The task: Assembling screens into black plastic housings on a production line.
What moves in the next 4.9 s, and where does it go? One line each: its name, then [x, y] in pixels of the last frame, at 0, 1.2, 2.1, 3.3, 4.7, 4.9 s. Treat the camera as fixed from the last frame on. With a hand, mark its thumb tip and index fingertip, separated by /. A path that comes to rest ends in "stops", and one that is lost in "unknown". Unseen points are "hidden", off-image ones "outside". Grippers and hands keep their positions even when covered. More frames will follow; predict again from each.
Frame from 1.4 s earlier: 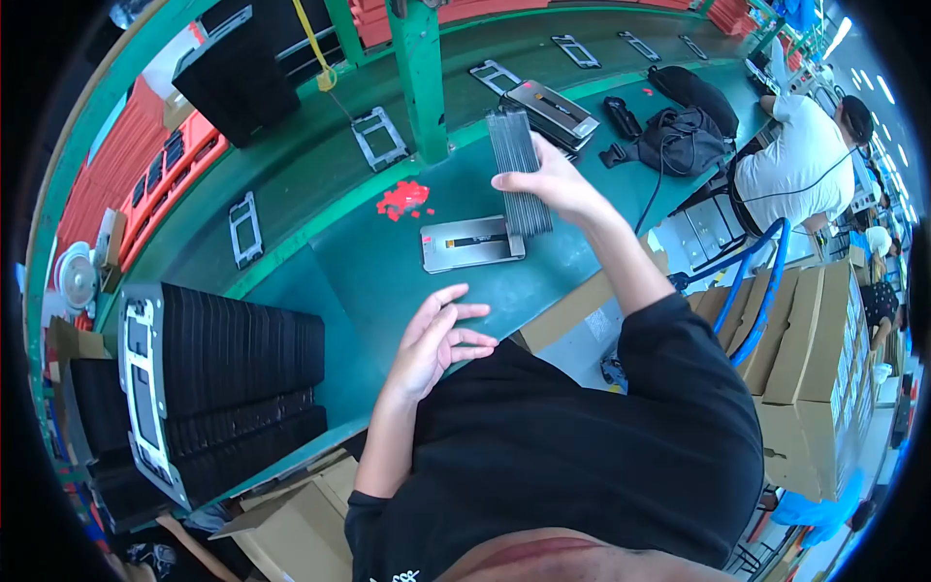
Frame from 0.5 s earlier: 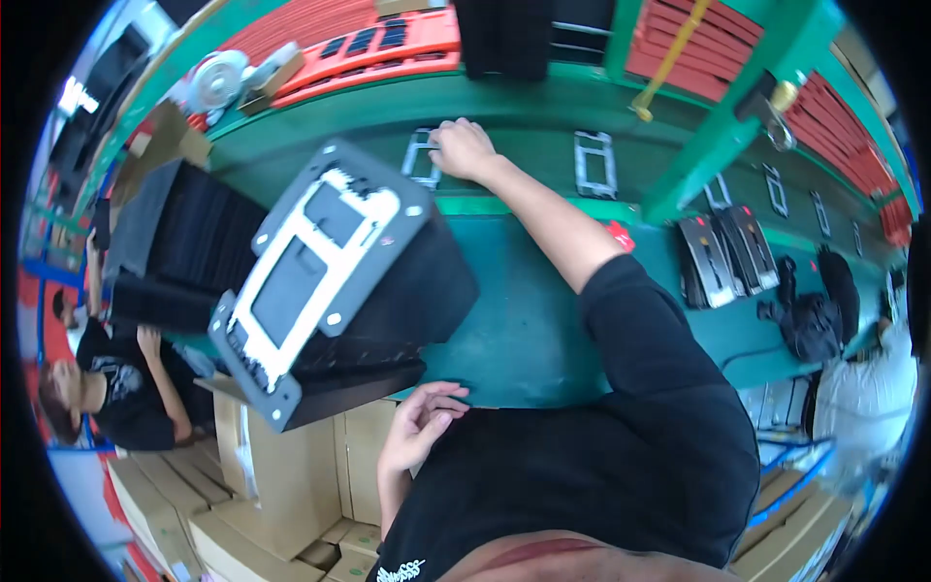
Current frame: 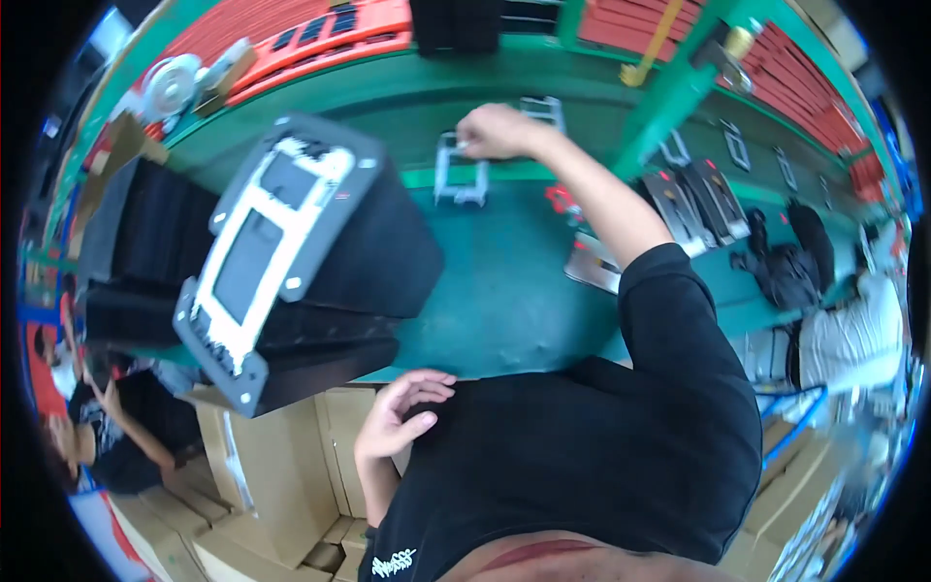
stack of phone screens: hidden hidden [197, 439] [712, 299] [693, 209] [693, 209]
black housing with silver plate: [461, 169] [477, 205] stops
black housing with silver plate: [543, 116] [541, 118] [544, 174] [553, 180] stops
phone screen with flex cable: hidden hidden hidden hidden [541, 294] [498, 317]
left hand: [434, 417]/[440, 376] [445, 438]/[456, 402] [182, 440]/[176, 418] [664, 280]/[672, 268] [564, 335]/[521, 248] [518, 354]/[480, 276]
right hand: [472, 151]/[470, 145] [555, 97]/[554, 86] [557, 148]/[553, 136] [709, 276]/[706, 254] [560, 271]/[556, 252] [522, 327]/[517, 314]

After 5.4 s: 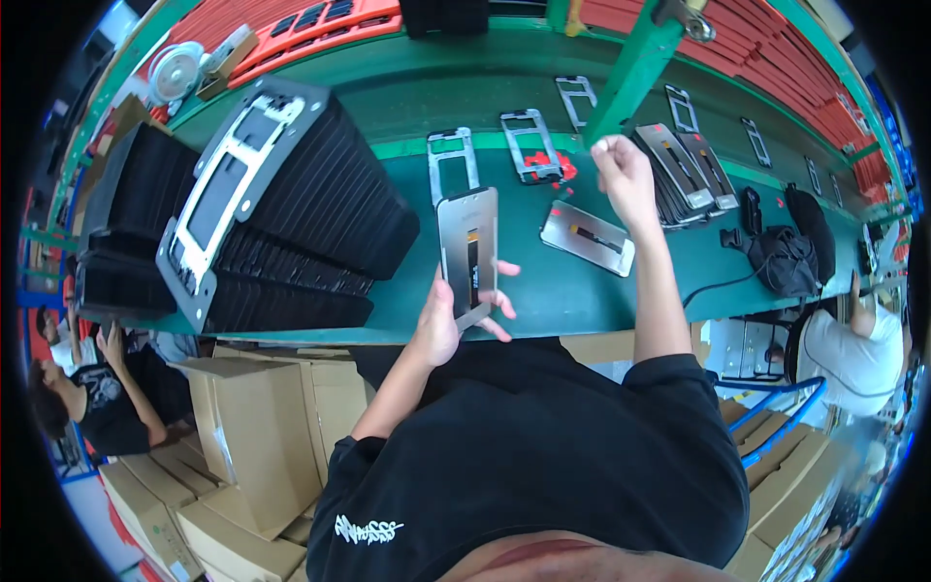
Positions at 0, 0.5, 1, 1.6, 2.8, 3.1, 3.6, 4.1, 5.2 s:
phone screen with flex cable: [468, 255] [336, 373] [199, 310] [249, 153] [250, 177] [250, 177] [222, 175] [230, 288] [208, 310]
metal pick on yellow cord: [573, 29] [573, 29] [573, 29] [573, 29] [524, 59] [276, 247] [156, 233] [387, 38] [557, 35]
left hand: [440, 275]/[483, 239] [269, 452]/[361, 333] [163, 491]/[165, 291] [241, 191]/[189, 122] [221, 277]/[198, 211] [231, 284]/[203, 207] [218, 273]/[190, 203] [211, 323]/[223, 271] [324, 327]/[312, 313]
right hand: [591, 149]/[591, 155] [391, 296]/[356, 289] [353, 310]/[315, 305] [291, 84]/[283, 82] [543, 18]/[511, 58] [299, 203]/[329, 263] [185, 165]/[234, 222] [403, 25]/[374, 41] [523, 28]/[502, 41]

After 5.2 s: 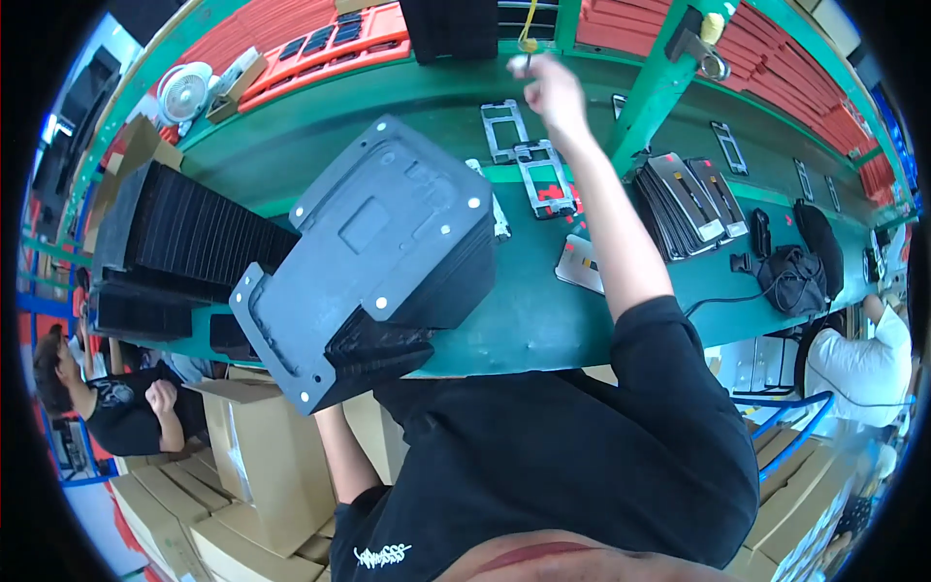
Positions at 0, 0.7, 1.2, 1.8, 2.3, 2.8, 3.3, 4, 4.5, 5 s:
black housing with silver plate: [503, 129] [404, 62] [307, 296] [336, 249] stops
phone screen with flex cable: [580, 263] [580, 263] [580, 263] [580, 263] [595, 282] [608, 268] [622, 273] [586, 306] [569, 329] [543, 304]
left hand: [340, 355]/[328, 341] [360, 393]/[218, 285] [366, 380]/[214, 271] [272, 555]/[328, 523] [537, 369]/[553, 338] [547, 341]/[554, 308] [558, 335]/[561, 293] [567, 337]/[586, 319] [546, 352]/[570, 332] [504, 310]/[552, 299]
right hand: [533, 56]/[512, 69] [433, 51]/[448, 51] [372, 199]/[392, 179] [592, 232]/[606, 226] [586, 306]/[617, 262] [613, 257]/[621, 266] [633, 266]/[627, 259] [620, 276]/[617, 258] [608, 288]/[615, 286] [612, 214]/[603, 212]

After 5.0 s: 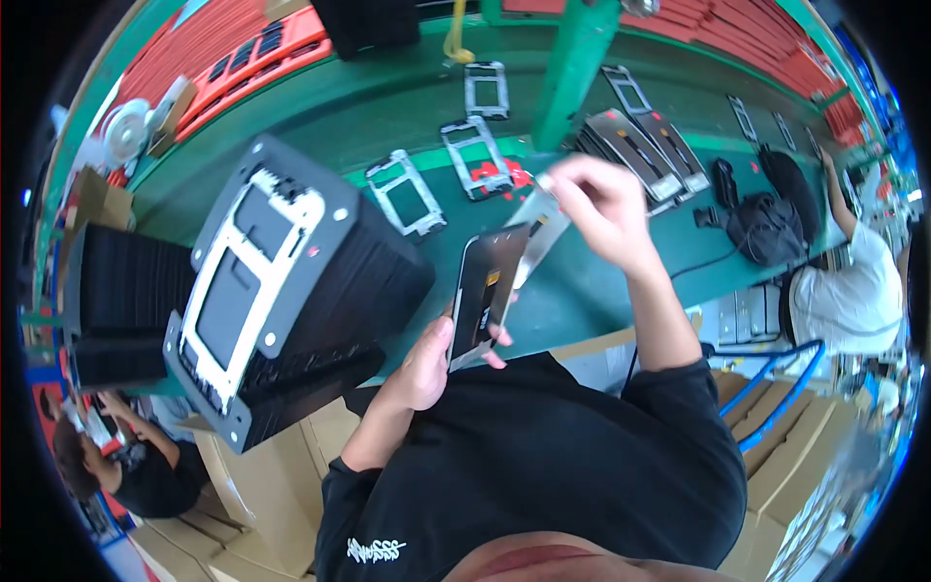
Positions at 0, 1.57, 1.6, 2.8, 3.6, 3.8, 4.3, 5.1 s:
black housing with silver plate: [486, 90] [486, 90] [486, 90] [486, 90] [486, 90] [409, 104] [144, 323] [259, 278]
phone screen with flex cable: [486, 294] [281, 232] [282, 232] [187, 383] stops
metal pick on yellow cord: [461, 55] [461, 55] [461, 55] [341, 414] [562, 11] stops
left hand: [441, 307]/[497, 286] [263, 324]/[160, 238] [262, 326]/[160, 240] [285, 408]/[200, 302] [260, 338]/[261, 324] [268, 371]/[267, 359] [311, 425]/[162, 331] [330, 394]/[255, 366]
right hand: [550, 186]/[541, 185] [317, 178]/[286, 122] [317, 179]/[286, 121] [349, 480]/[338, 412] [431, 84]/[430, 82] [421, 91]/[421, 84] [259, 180]/[277, 152] [515, 137]/[520, 143]

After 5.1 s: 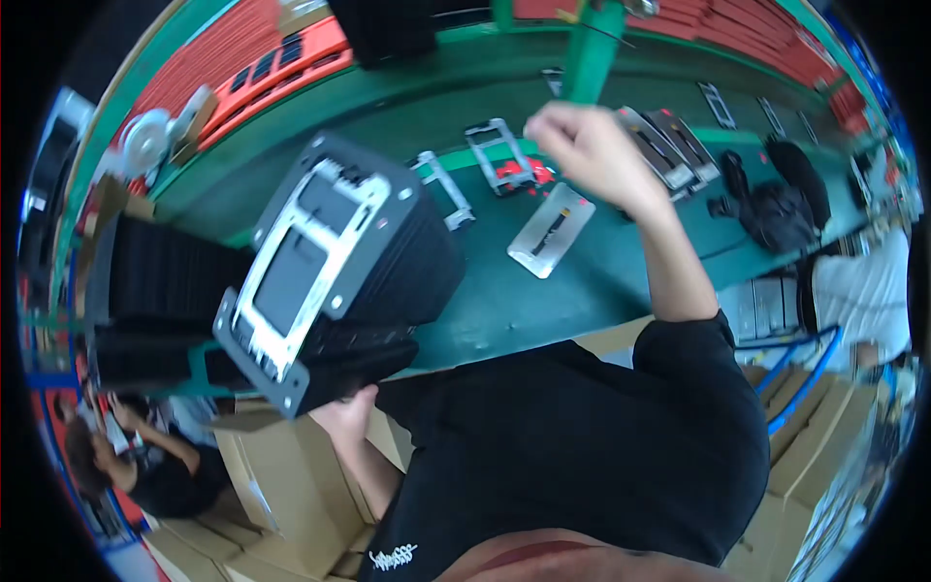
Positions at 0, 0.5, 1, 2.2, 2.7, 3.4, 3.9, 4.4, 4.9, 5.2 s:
phone screen with flex cable: [551, 230] [559, 242] [512, 272] [543, 329] [460, 302] [292, 230] [303, 249] [309, 255] stops
metal pick on yellow cord: [570, 19] [570, 19] [570, 19] [570, 19] [570, 19] [570, 19] [570, 19] [570, 19] [564, 23] [558, 181]
left hand: [366, 382]/[290, 358] [502, 352]/[502, 342] [511, 323]/[509, 288] [514, 347]/[545, 341] [407, 405]/[475, 303] [296, 293]/[227, 228] [321, 307]/[241, 224] [251, 339]/[201, 268] [317, 401]/[243, 310] [338, 376]/[247, 296]
right hand: [536, 133]/[541, 139] [575, 257]/[598, 199] [535, 245]/[526, 242] [551, 166]/[553, 163] [532, 332]/[470, 285] [407, 255]/[341, 150] [421, 247]/[366, 184] [423, 249]/[366, 189] [565, 48]/[573, 23] [575, 195]/[527, 207]

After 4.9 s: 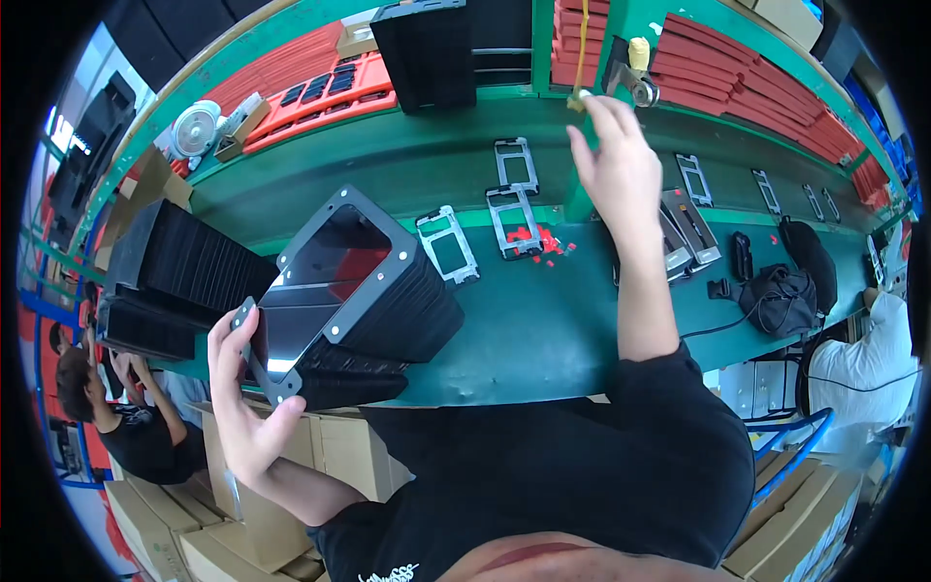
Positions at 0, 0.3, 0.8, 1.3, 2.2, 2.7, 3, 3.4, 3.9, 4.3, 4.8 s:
black housing with silver plate: [447, 246] [447, 246] [447, 246] [447, 246] [319, 302] [324, 290] stops
phone screen with flex cable: [320, 291] [320, 291] [294, 259] [261, 307] [232, 358] stops
phone screen with flex cable: hidden hidden hidden hidden hidden hidden [644, 218] [503, 328] [477, 353] [436, 345] [335, 340]
metal pick on yellow cord: [579, 102] [528, 259] [390, 237] [542, 81] stops
left hand: [302, 404]/[255, 313] [325, 389]/[261, 302] [231, 337]/[247, 286] [298, 353]/[284, 340] [336, 392]/[234, 300] [240, 529]/[207, 409] [385, 460]/[422, 413] [538, 379]/[503, 299] [480, 384]/[491, 331] [377, 395]/[463, 357] [259, 432]/[332, 380]
right hand: [578, 127]/[587, 103] [533, 276]/[499, 279] [389, 265]/[349, 252] [456, 158]/[450, 169] [335, 267]/[354, 243] [554, 219]/[558, 208] [645, 251]/[645, 234] [529, 337]/[513, 297] [552, 237]/[561, 240] [489, 406]/[449, 396] [435, 416]/[377, 403]

